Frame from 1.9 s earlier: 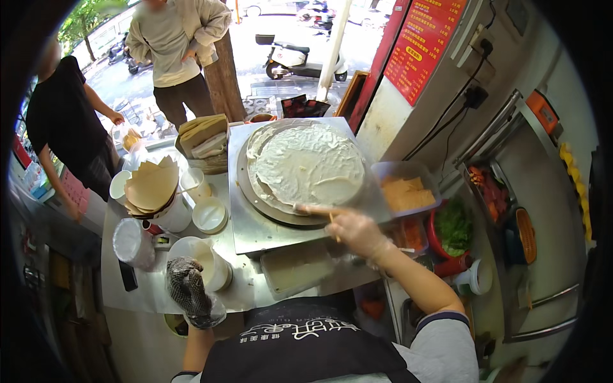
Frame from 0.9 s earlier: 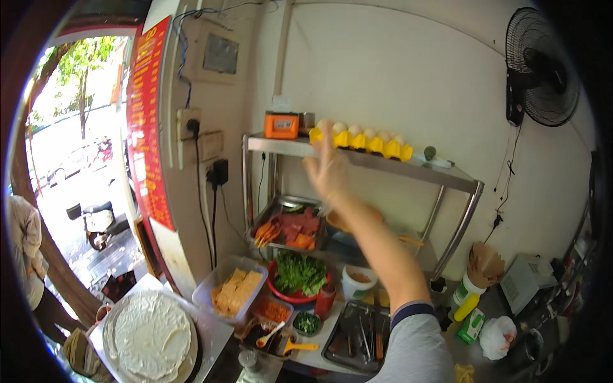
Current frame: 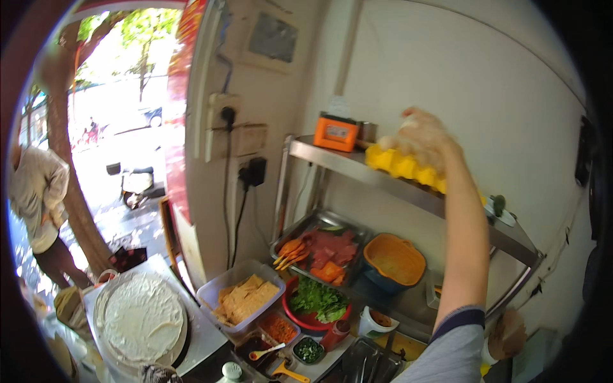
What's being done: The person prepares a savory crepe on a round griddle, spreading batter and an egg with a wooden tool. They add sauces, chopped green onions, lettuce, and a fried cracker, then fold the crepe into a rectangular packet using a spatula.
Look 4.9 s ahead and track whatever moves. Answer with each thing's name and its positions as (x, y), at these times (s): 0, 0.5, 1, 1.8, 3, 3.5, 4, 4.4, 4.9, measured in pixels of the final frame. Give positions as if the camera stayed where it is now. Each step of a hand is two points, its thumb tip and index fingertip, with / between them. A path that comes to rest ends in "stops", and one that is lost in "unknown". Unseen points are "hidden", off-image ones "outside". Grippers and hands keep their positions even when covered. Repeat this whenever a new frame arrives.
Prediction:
egg (eggshell): (410, 125) (199, 339) (193, 336) hidden (136, 321) (99, 272) (130, 370) outside hidden
left hand: (175, 379)/(174, 378) outside outside (135, 331)/(130, 316) (133, 327)/(132, 319) (96, 285)/(90, 268) (133, 337)/(119, 320) outside unknown
right hand: (403, 131)/(407, 119) (197, 329)/(186, 333) (185, 343)/(185, 326) (129, 319)/(129, 323) (133, 324)/(126, 321) (105, 279)/(85, 259) (130, 332)/(116, 309) outside outside

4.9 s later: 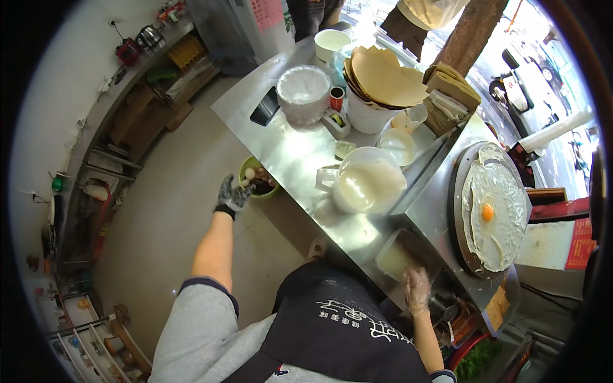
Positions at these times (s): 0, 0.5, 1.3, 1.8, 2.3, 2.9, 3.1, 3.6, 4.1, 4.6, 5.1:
wooden T-shaped batter spreader: (412, 255) (484, 249) (476, 207) (478, 208) (482, 202) (493, 177) (482, 174) (480, 153) (502, 173) (491, 169) (509, 224)
left hand: (226, 176)/(238, 179) (290, 215)/(286, 222) (413, 263)/(415, 254) (413, 259)/(417, 250) (412, 261)/(414, 250) (409, 258)/(413, 248) (407, 256)/(411, 247) (405, 251)/(407, 244) (399, 243)/(399, 238) stops
right hand: (406, 276)/(407, 268) (516, 263)/(504, 263) (505, 195)/(493, 199) (503, 185)/(493, 191) (493, 160)/(486, 175) (514, 155)/(506, 162) (503, 153)/(494, 160) (503, 152)/(494, 152) (520, 181)/(512, 177) (513, 170)/(504, 168) (524, 241)/(516, 237)

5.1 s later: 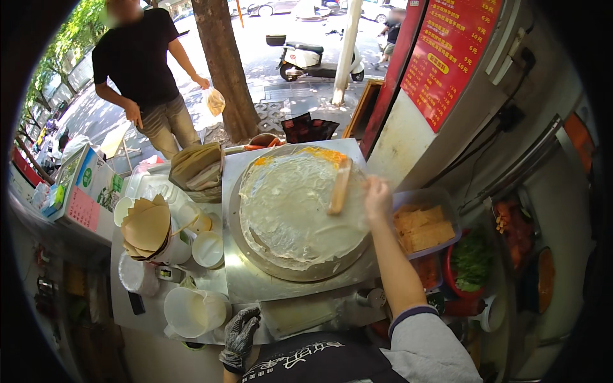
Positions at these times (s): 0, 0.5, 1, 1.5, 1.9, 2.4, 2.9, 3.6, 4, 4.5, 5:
wooden T-shaped batter spreader: (340, 187) (338, 166) (345, 180) (336, 216) (337, 220) (316, 236) (306, 239) (288, 236) (273, 195) (274, 203) (280, 186)
left hand: (256, 319)/(257, 311) (263, 315)/(265, 306) (262, 319)/(263, 309) (266, 324)/(267, 313) (265, 328)/(266, 317) (259, 331)/(259, 320) (261, 330)/(260, 321) (264, 331)/(261, 321) (265, 328)/(262, 318) (262, 325)/(259, 315) (263, 321)/(261, 312)
right hand: (373, 174)/(365, 179) (359, 167)/(358, 167) (362, 185)/(364, 181) (353, 225)/(354, 219) (342, 225)/(346, 223) (303, 229)/(316, 227) (280, 223)/(290, 215) (255, 204)/(269, 200) (266, 155)/(276, 164) (261, 163)/(271, 170) (287, 142)/(287, 156)

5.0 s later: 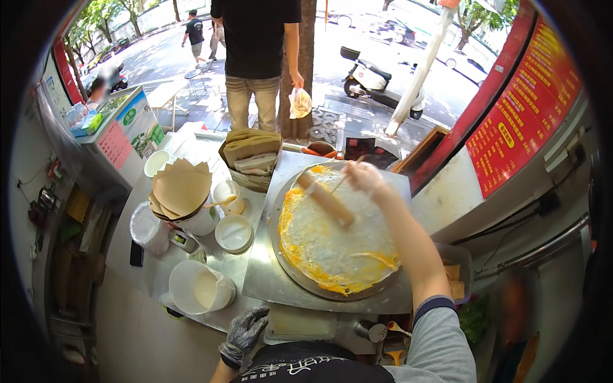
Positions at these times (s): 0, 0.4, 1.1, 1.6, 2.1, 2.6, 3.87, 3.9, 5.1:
wooden T-shaped batter spreader: (326, 199) (319, 188) (352, 189) (386, 212) (387, 219) (392, 236) (342, 256) (346, 263) (368, 212)
right hand: (346, 160)/(342, 173) (340, 154)/(337, 165) (385, 173)/(380, 181) (415, 215)/(410, 216) (406, 227)/(409, 226) (404, 249)/(407, 245) (333, 238)/(346, 236) (338, 234)/(352, 231) (394, 186)/(388, 195)

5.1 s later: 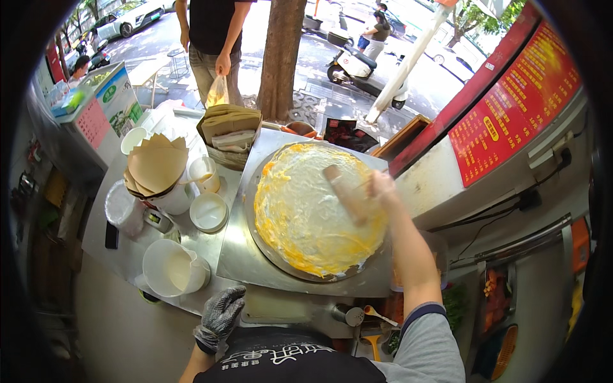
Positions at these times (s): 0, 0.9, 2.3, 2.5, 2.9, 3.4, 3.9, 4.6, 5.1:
wooden T-shaped batter spreader: (346, 194) (276, 191) (319, 211) (319, 205) (375, 246) (264, 306) (270, 302) stops
metal seasoning shaker: (350, 315) (350, 315) (350, 315) (350, 315) (350, 315) (350, 315) (350, 312) (415, 202) (382, 214)
left hand: (242, 302)/(242, 291) (243, 300)/(244, 291) (255, 304)/(257, 293) (251, 302)/(255, 291) (248, 301)/(254, 292) (230, 298)/(236, 291) (235, 303)/(242, 296) (250, 308)/(256, 296) (231, 307)/(236, 298)
right hand: (373, 170)/(367, 178) (302, 154)/(296, 167) (346, 174)/(339, 185) (352, 179)/(343, 187) (415, 243)/(404, 245) (278, 313)/(280, 311) (358, 311)/(339, 298) (366, 186)/(422, 175) (353, 209)/(387, 191)

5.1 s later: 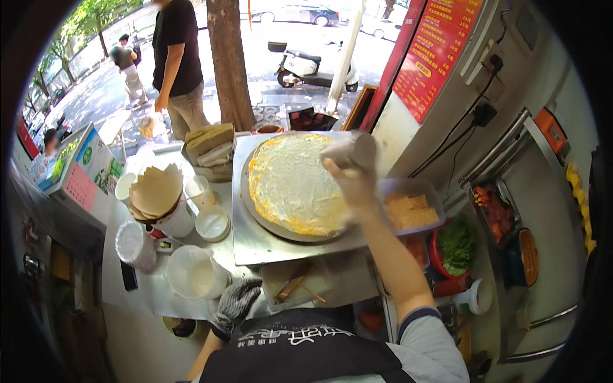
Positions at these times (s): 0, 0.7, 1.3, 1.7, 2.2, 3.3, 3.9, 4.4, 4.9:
metal seasoning shaker: (350, 154) (369, 165) (342, 272) stops
pinch of chopped green onions: hidden hidden hidden hidden (415, 286) (301, 167) (310, 172) stops
wide metal spatula: (418, 327) (418, 327) (418, 327) (418, 327) (418, 327) hidden hidden (415, 328) (425, 314)
left hand: (258, 291)/(259, 282) (257, 295)/(260, 288) (275, 284)/(279, 278) (287, 282)/(291, 274) (295, 279)/(298, 270) (250, 296)/(250, 285) (246, 288)/(251, 281) (286, 276)/(292, 267) (299, 277)/(304, 269)
right hand: (328, 162)/(350, 141) (379, 154)/(371, 157) (353, 268)/(334, 264) (411, 275)/(412, 275) (417, 286)/(417, 282) (330, 122)/(329, 116) (368, 227)/(376, 214) (412, 335)/(417, 339) (412, 315)/(415, 319)

